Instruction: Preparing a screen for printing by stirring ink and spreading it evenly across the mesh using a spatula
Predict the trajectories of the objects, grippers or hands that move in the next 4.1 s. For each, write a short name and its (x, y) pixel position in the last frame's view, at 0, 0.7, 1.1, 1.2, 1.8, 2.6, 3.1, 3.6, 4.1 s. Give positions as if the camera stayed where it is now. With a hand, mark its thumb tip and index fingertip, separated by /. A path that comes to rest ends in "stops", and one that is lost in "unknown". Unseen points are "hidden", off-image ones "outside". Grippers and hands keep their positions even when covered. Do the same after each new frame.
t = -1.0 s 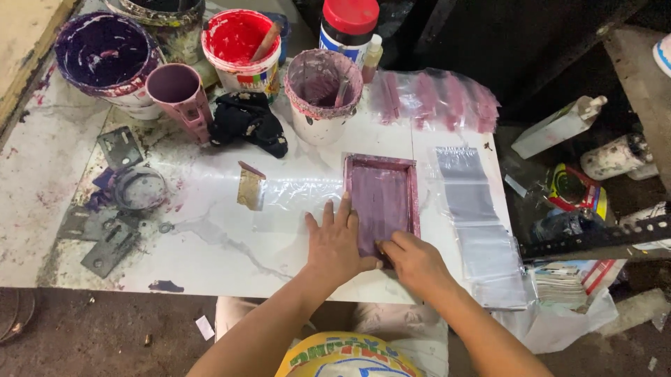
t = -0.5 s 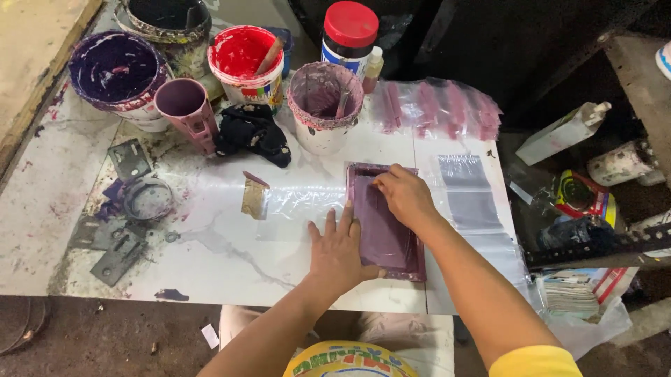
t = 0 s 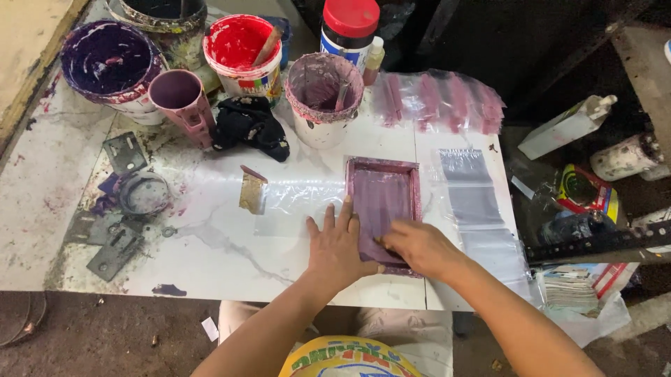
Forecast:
small ink-covered spatula: (381, 242) (385, 183) (385, 257) (385, 258) (379, 184) (388, 181) (385, 223) (393, 234) (383, 183)
right hand: (390, 243)/(390, 251) (387, 181)/(388, 186) (392, 257)/(388, 257) (393, 257)/(388, 257) (381, 184)/(381, 187) (389, 181)/(389, 180) (389, 227)/(384, 227) (393, 231)/(392, 230) (384, 187)/(384, 186)

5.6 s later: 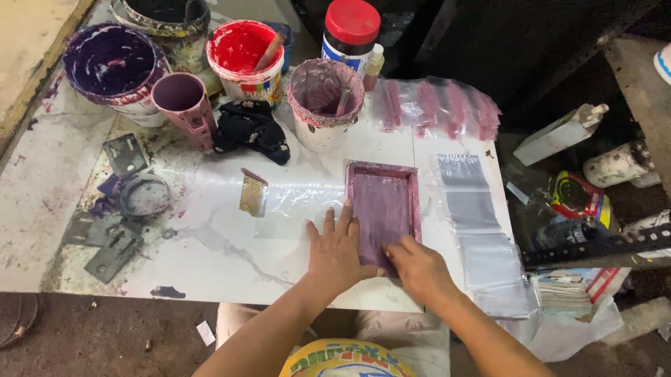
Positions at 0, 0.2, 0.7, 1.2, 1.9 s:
small ink-covered spatula: (390, 258) (388, 249) (383, 184) (385, 262) (370, 185)
right hand: (391, 257)/(389, 257) (390, 247)/(389, 246) (386, 186)/(388, 190) (391, 258)/(387, 258) (375, 185)/(372, 188)

